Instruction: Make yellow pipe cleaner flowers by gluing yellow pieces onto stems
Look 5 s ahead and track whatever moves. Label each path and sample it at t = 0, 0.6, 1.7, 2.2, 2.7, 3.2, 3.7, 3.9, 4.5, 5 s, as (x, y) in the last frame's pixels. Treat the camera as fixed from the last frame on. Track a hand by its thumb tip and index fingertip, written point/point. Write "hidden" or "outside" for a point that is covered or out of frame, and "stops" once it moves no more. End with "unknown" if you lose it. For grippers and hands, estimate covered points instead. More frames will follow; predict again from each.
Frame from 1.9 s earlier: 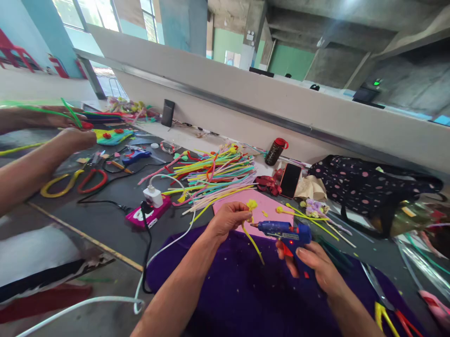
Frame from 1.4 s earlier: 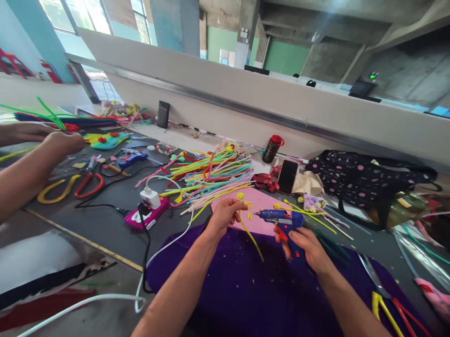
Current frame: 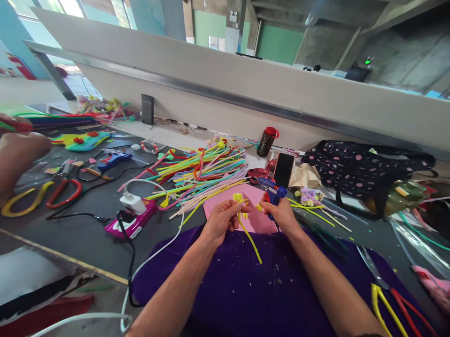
blue hot glue gun: (273, 192) (270, 197) (268, 198) (273, 198) (271, 197) (268, 197) (271, 196) (266, 196) (275, 196) (271, 214)
yellow pipe cleaner stem with bud: (247, 231) (250, 233) (251, 233) (251, 231) (253, 232) (255, 231) (258, 231) (259, 233) (258, 231) (253, 233)
left hand: (242, 205)/(246, 211) (247, 206)/(250, 210) (245, 204)/(242, 209) (241, 203)/(240, 209) (242, 204)/(244, 208) (241, 202)/(241, 206) (241, 203)/(243, 205) (242, 203)/(242, 206) (241, 203)/(241, 208) (232, 200)/(236, 202)
right hand: (263, 203)/(263, 198) (258, 204)/(259, 200) (259, 211)/(257, 205) (262, 208)/(260, 202) (262, 208)/(261, 201) (260, 210)/(258, 203) (262, 209)/(258, 202) (258, 210)/(254, 205) (262, 205)/(262, 202) (260, 235)/(259, 229)

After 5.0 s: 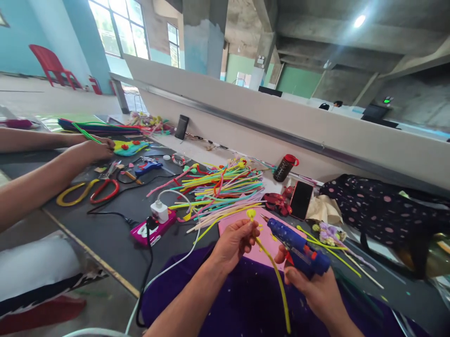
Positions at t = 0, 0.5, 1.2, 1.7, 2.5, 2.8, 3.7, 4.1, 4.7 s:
blue hot glue gun: (297, 247) (292, 252) (286, 251) (285, 250) (286, 250) (284, 250) (286, 251) (285, 251) (300, 255)
yellow pipe cleaner stem with bud: (274, 265) (275, 267) (271, 264) (270, 261) (268, 259) (268, 260) (266, 261) stops
right hand: (285, 269)/(282, 262) (279, 272)/(277, 265) (278, 268)/(277, 264) (276, 265)/(278, 265) (277, 266)/(277, 265) (274, 264)/(275, 264) (275, 266)/(275, 264) (275, 267)/(275, 263) (288, 269)/(294, 257)

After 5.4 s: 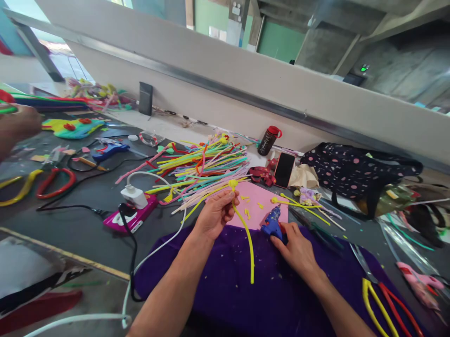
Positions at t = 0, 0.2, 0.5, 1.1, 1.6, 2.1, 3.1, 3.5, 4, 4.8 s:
yellow pipe cleaner stem with bud: (247, 231) (248, 231) (247, 232) (250, 235) (250, 235) (249, 233) (249, 234) (249, 235) (253, 244) (256, 238)
small yellow pipe cleaner piece: (260, 206) (260, 206) (260, 206) (260, 206) (259, 205) (254, 203) (253, 199) (254, 199) (255, 205) (253, 203)
left hand: (236, 194)/(238, 195) (236, 195)/(239, 196) (238, 195)/(240, 197) (244, 199)/(247, 201) (244, 199)/(248, 201) (242, 196)/(245, 200) (243, 198)/(246, 201) (243, 198)/(246, 202) (250, 204)/(251, 209) (249, 201)/(248, 209)
right hand: (276, 237)/(279, 226) (276, 237)/(279, 227) (282, 221)/(280, 217) (260, 201)/(262, 203) (260, 199)/(261, 202) (257, 203)/(254, 204) (256, 202)/(252, 202) (258, 198)/(256, 201) (257, 210)/(256, 210) (254, 208)/(249, 208)

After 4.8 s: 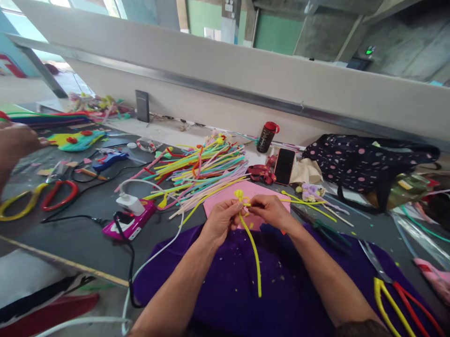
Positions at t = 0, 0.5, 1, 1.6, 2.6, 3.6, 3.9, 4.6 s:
yellow pipe cleaner stem with bud: (252, 242) (248, 239) (247, 239) (247, 241) (250, 235) (225, 236) (228, 238) (235, 223)
left hand: (243, 203)/(243, 211) (238, 201)/(236, 208) (239, 203)/(238, 211) (241, 203)/(239, 211) (237, 204)/(236, 208) (234, 197)/(232, 201) (237, 198)/(235, 202) (242, 188)/(239, 192)
right hand: (251, 209)/(246, 210) (262, 201)/(255, 201) (262, 196)/(257, 197) (260, 196)/(265, 201) (259, 196)/(249, 196) (255, 203)/(246, 210) (253, 213)/(244, 215) (267, 189)/(262, 188)

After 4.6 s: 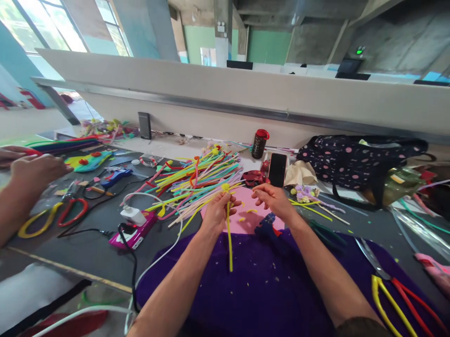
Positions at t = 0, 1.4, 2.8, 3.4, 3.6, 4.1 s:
small yellow pipe cleaner piece: hidden hidden (245, 202) (248, 197) (246, 198) (268, 183)
left hand: (233, 194)/(231, 198) (237, 199)/(237, 206) (242, 201)/(242, 209) (234, 197)/(234, 201) (239, 199)/(238, 204) (233, 198)/(233, 203)
right hand: (256, 193)/(252, 193) (246, 205)/(245, 203) (249, 198)/(246, 204) (252, 195)/(251, 198) (250, 197)/(248, 199) (272, 182)/(272, 184)

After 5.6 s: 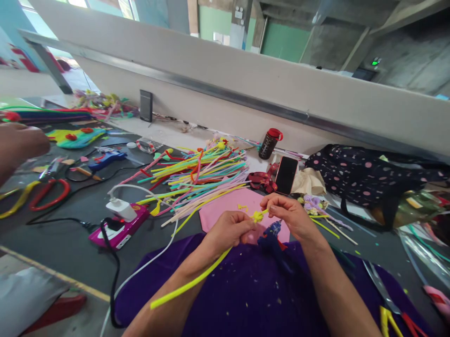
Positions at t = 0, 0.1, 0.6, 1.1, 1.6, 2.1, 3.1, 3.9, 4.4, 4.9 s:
yellow pipe cleaner stem with bud: (211, 268) (210, 268) (211, 261) (211, 267) (211, 267) (212, 266) (212, 267) (210, 251) (210, 251) (242, 247)
small yellow pipe cleaner piece: (265, 212) (265, 211) (264, 211) (267, 213) (269, 213) (269, 212) (270, 213) (262, 219) (260, 218) (257, 205)
left hand: (257, 225)/(253, 234) (254, 223)/(254, 232) (252, 220)/(255, 229) (253, 222)/(256, 230) (254, 223)/(254, 231) (255, 223)/(256, 231) (257, 223)/(256, 232) (252, 222)/(254, 229) (250, 221)/(254, 228) (251, 212)/(254, 219)
right hand: (270, 209)/(271, 216) (271, 207)/(271, 214) (268, 211)/(268, 214) (262, 217)/(263, 220) (263, 215)/(263, 218) (263, 215)/(264, 219) (263, 216)/(266, 218) (259, 229)/(253, 211) (260, 224)/(253, 211) (259, 220)/(256, 202)

